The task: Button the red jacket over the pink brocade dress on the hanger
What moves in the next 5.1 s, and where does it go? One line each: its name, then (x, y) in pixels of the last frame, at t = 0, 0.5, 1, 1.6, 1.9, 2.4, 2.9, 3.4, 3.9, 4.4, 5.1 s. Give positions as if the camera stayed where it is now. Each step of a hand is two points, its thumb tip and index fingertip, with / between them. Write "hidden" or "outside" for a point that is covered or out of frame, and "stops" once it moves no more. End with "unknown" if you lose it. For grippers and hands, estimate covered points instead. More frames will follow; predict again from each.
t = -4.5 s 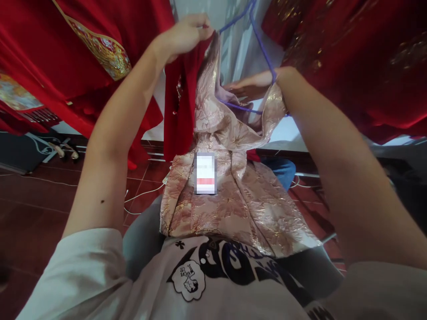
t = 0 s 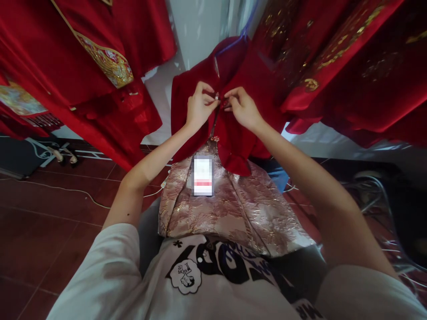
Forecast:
left hand: (217, 102)/(216, 96) (215, 109)/(218, 106) (214, 109)/(218, 106) (216, 116)/(219, 112) (220, 111)/(222, 107) (225, 108)/(221, 106) (225, 109)/(224, 106) (219, 109)/(223, 108) (222, 108)/(222, 107) (221, 106)/(221, 105) (215, 128)/(215, 127)
right hand: (219, 95)/(220, 96) (218, 104)/(221, 99) (216, 103)/(219, 99) (218, 103)/(222, 100) (220, 105)/(224, 101) (215, 104)/(224, 102) (215, 103)/(223, 103) (215, 105)/(224, 101) (216, 97)/(222, 94) (217, 110)/(226, 99) (223, 139)/(224, 126)

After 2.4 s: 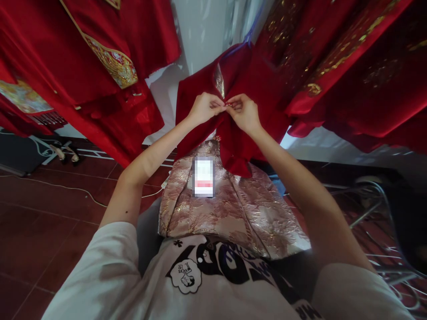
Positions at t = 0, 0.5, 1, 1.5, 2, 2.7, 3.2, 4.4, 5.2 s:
left hand: (227, 110)/(224, 108) (227, 111)/(226, 108) (221, 111)/(226, 110) (224, 111)/(224, 110) (223, 109)/(223, 108) (216, 129)/(217, 129) (196, 121)/(195, 117) (198, 121)/(198, 117) (196, 139)/(193, 131)
right hand: (218, 106)/(226, 104) (218, 106)/(226, 105) (217, 107)/(226, 103) (219, 100)/(225, 97) (219, 112)/(229, 102) (224, 141)/(225, 128) (224, 134)/(232, 129) (201, 118)/(198, 117) (206, 125)/(204, 122)

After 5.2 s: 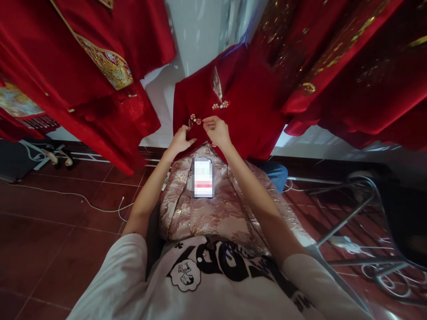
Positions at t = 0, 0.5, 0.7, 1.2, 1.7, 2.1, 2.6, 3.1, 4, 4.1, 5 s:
left hand: (195, 140)/(191, 132) (180, 138)/(179, 135) (190, 144)/(190, 138) (190, 149)/(192, 146) (195, 151)/(198, 150) (196, 151)/(199, 152) (196, 149)/(198, 150) (199, 154)/(199, 149) (203, 144)/(203, 140) (204, 138)/(203, 136) (203, 117)/(198, 121)
right hand: (205, 126)/(203, 122) (215, 149)/(220, 145) (215, 149)/(219, 145) (211, 152)/(217, 150) (202, 150)/(205, 150) (201, 150)/(202, 150) (202, 151)/(203, 150) (222, 135)/(223, 135) (228, 132)/(229, 134) (227, 132)/(230, 134) (224, 136)/(227, 137)

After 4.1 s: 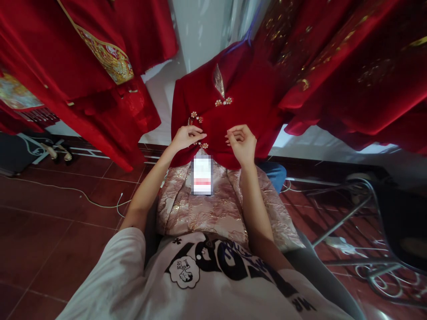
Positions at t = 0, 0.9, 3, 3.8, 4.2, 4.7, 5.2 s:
red jacket with flower clasps: (228, 107) (228, 107) (227, 111) (238, 87) (242, 85) (244, 90) (185, 126)
pink brocade dress: (224, 191) (224, 191) (224, 191) (224, 170) stops
purple wire hanger: (246, 39) (246, 39) (246, 39) (246, 39) (247, 64) stops
left hand: (203, 135)/(202, 133) (203, 114)/(197, 118) (208, 103)/(207, 99) (214, 84)/(205, 84) (214, 83)/(202, 91) (200, 78)/(191, 85) (194, 69)/(193, 67)

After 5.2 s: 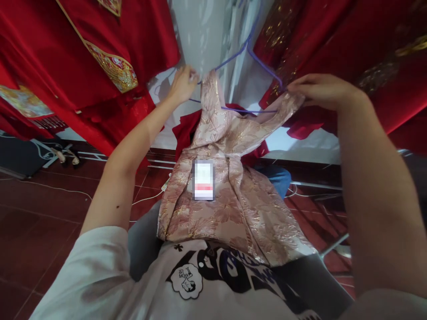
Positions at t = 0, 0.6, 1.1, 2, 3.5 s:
left hand: (196, 77)/(195, 75) (193, 81)/(192, 90) (199, 122)/(192, 125) (229, 120)/(232, 125) (195, 96)/(194, 101)
right hand: (288, 91)/(283, 89) (295, 93)/(293, 90) (277, 132)/(274, 134) (307, 108)/(305, 103) (288, 71)/(286, 79)

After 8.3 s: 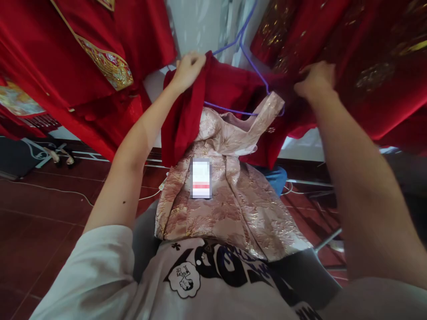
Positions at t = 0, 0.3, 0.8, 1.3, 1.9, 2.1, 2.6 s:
red jacket with flower clasps: (230, 93) (234, 95) (227, 102) (225, 101) (224, 113) stops
purple wire hanger: hidden (242, 65) (240, 52) stops
right hand: (295, 88)/(295, 79) (299, 91)/(292, 90) (231, 105)/(240, 100) (229, 98)/(239, 91) (215, 107)/(224, 90) (213, 106)/(221, 91) (219, 99)/(223, 91)

